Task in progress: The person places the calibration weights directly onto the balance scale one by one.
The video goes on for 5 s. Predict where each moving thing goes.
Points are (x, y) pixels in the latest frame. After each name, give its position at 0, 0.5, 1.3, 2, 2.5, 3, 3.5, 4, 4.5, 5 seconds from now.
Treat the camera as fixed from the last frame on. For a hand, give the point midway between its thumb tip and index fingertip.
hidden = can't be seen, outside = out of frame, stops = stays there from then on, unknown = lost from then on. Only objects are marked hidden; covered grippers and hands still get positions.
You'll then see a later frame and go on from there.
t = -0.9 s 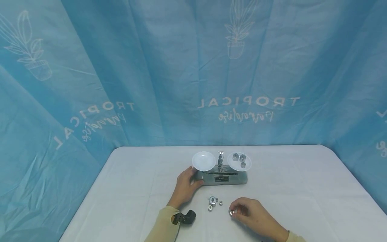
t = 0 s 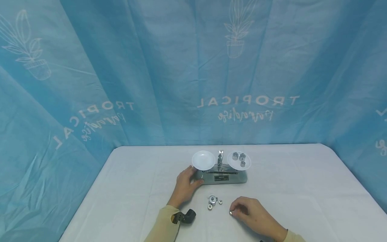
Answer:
small silver calibration weight: (231, 212) (231, 213) (232, 212) (232, 209) (232, 206) (232, 203) (233, 200) (234, 194) (236, 186) (238, 180)
right hand: (231, 212) (231, 212) (231, 210) (233, 207) (233, 204) (233, 201) (233, 198) (235, 191) (237, 185) (239, 179)

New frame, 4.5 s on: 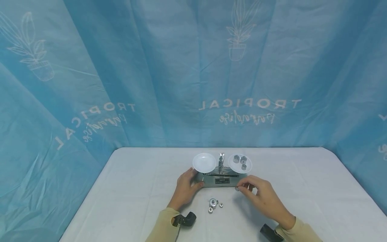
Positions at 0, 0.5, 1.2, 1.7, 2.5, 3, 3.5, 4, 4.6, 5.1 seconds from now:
small silver calibration weight: (237, 189) (239, 183) (240, 177) (239, 173) (238, 168) stops
right hand: (238, 188) (240, 182) (241, 175) (240, 171) (239, 167) (237, 166) (237, 165) (238, 164) (238, 166) (232, 170)

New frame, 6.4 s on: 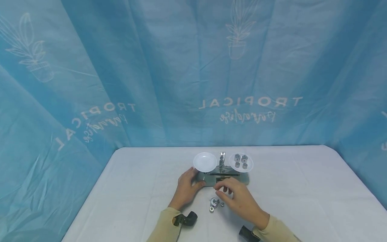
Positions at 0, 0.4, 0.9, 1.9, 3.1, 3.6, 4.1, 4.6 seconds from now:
large silver calibration weight: (214, 202) (214, 202) (214, 202) (214, 203) (214, 203) (213, 201) (213, 192) (214, 184)
right hand: (216, 191) (214, 194) (212, 197) (213, 201) (214, 200) (214, 195) (215, 189) (216, 181)

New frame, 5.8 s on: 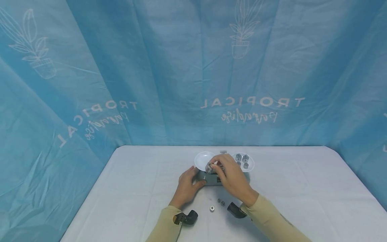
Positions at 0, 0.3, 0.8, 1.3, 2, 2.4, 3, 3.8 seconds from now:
large silver calibration weight: (210, 169) (208, 165) (206, 162) (205, 161) (203, 159) stops
right hand: (212, 165) (210, 162) (208, 158) (207, 157) (204, 155) (203, 154) (205, 158) (209, 177)

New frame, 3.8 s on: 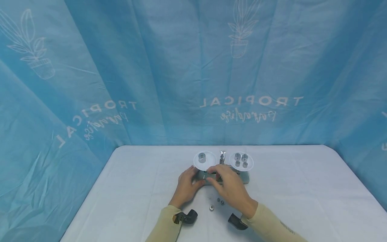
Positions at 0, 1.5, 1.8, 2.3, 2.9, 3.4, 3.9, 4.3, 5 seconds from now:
right hand: (208, 176) (209, 199) (208, 201) (210, 207) (212, 209) (212, 208) (212, 208) (213, 205) (212, 199)

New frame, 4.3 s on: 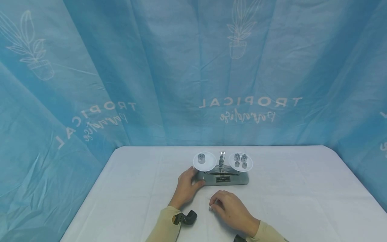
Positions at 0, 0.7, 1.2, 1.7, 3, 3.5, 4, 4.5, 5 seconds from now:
small silver calibration weight: (210, 208) (212, 202) (213, 194) (213, 186) (212, 170) (211, 166) (210, 164) stops
right hand: (212, 206) (212, 200) (213, 192) (214, 185) (213, 168) (212, 164) (212, 162) stops

